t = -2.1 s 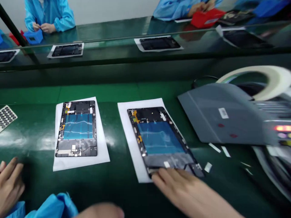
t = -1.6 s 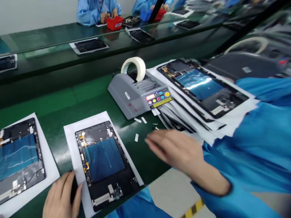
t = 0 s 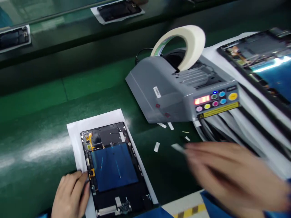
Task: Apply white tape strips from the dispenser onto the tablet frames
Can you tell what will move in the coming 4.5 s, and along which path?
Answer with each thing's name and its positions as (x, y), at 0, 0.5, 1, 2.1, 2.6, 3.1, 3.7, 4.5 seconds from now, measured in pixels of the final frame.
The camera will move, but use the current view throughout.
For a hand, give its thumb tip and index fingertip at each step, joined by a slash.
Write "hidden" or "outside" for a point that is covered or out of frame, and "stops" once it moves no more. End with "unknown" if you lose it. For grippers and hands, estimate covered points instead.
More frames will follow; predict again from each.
white tape strip: (178, 148) (93, 137) (91, 137) (91, 136) (93, 138) stops
white tape strip: (197, 123) (197, 123) (197, 123) (197, 123) (197, 123) (197, 123) (143, 166) (101, 160)
left hand: (85, 183)/(88, 176) (88, 154)/(89, 148) (88, 151)/(90, 144) (87, 150)/(90, 144) (85, 150)/(88, 143) (82, 148)/(86, 140) (84, 153)/(87, 146) (96, 169)/(100, 157)
right hand: (185, 153)/(176, 152) (97, 140)/(95, 137) (97, 140)/(95, 138) (98, 142)/(93, 138) (115, 164)/(109, 156) (205, 127)/(220, 115) (152, 161)/(143, 156) (102, 155)/(98, 145)

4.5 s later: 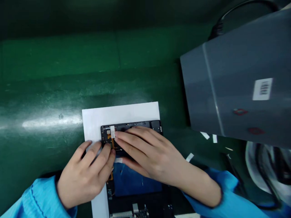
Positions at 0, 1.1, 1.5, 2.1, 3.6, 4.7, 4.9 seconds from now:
white tape strip: (119, 160) (121, 166) (127, 173) (126, 177) (114, 147) (121, 145) (125, 151)
left hand: (108, 167)/(114, 153) (109, 168)/(115, 153) (108, 166)/(116, 151) (107, 164)/(114, 152) (109, 167)/(117, 152) (112, 163)/(115, 148) (110, 162)/(113, 147)
right hand: (123, 155)/(116, 139) (127, 160)/(119, 145) (131, 165)/(123, 150) (131, 172)/(121, 156) (127, 148)/(117, 147) (129, 148)/(117, 144) (142, 150)/(123, 145)

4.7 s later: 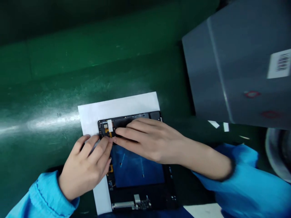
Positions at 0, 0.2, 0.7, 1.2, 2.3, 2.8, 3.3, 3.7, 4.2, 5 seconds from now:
tablet frame with blue film on white sheet: (136, 163) (136, 163) (136, 163) (136, 163) (131, 164) (130, 190) hidden hidden hidden hidden
white tape strip: (113, 139) (118, 144) (138, 143) (138, 143) (138, 143) hidden hidden hidden hidden hidden
white tape strip: hidden hidden outside outside (163, 171) outside hidden hidden hidden hidden
left hand: (111, 157)/(114, 142) (109, 155)/(112, 141) (105, 152)/(111, 135) (105, 150)/(110, 135) (83, 180)/(88, 155) unknown
right hand: (126, 141)/(116, 139) (140, 143)/(121, 139) (250, 145)/outside outside (167, 159)/(159, 148) (226, 213)/(226, 205) unknown

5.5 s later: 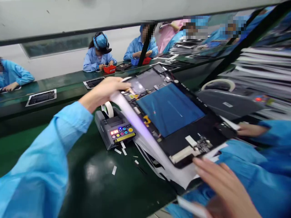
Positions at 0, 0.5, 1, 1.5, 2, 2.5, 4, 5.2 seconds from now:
tablet frame with blue film on white sheet: (170, 113) (76, 198) (78, 194) stops
white tape strip: (191, 207) (104, 183) (61, 171) (61, 163) (62, 164) (63, 163) (64, 166) (64, 166)
white tape strip: hidden (126, 151) (126, 151) hidden hidden hidden (93, 185) (65, 190)
left hand: (132, 90)/(128, 92) (61, 164)/(60, 165) (60, 181)/(63, 168) (62, 181)/(66, 169) (62, 180)/(66, 168) (61, 179)/(66, 168) (60, 186)/(62, 177) (62, 192)/(66, 181)

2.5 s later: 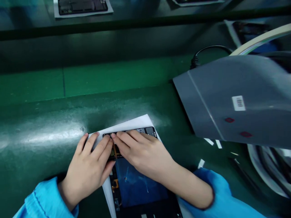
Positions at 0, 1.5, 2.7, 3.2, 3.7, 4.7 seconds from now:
white tape strip: hidden (191, 186) (128, 179) (124, 174) (137, 178) (134, 183)
left hand: (113, 159)/(113, 141) (111, 166)/(114, 157) (117, 176)/(119, 161) stops
right hand: (121, 144)/(112, 135) (194, 193)/(186, 189) (134, 174)/(122, 161) (128, 170)/(117, 155) (142, 175)/(130, 158) (137, 174)/(128, 156)

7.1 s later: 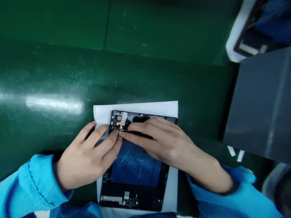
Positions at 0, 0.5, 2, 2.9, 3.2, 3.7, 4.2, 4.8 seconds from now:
white tape strip: hidden hidden (185, 152) (191, 155) (194, 156) (191, 156) (172, 153) (173, 153)
left hand: (113, 154)/(122, 139) (113, 149)/(119, 133) (168, 143)/(159, 132) (169, 134)/(167, 129) (168, 134)/(172, 128) (185, 139)/(174, 133) (178, 140)/(172, 133) (171, 136)/(174, 133)
right hand: (138, 137)/(122, 135) (141, 137)/(123, 131) (194, 151)/(191, 140) (200, 153)/(188, 143) (204, 153)/(190, 142) (203, 154)/(185, 142) (178, 148)/(172, 138) (184, 149)/(171, 146)

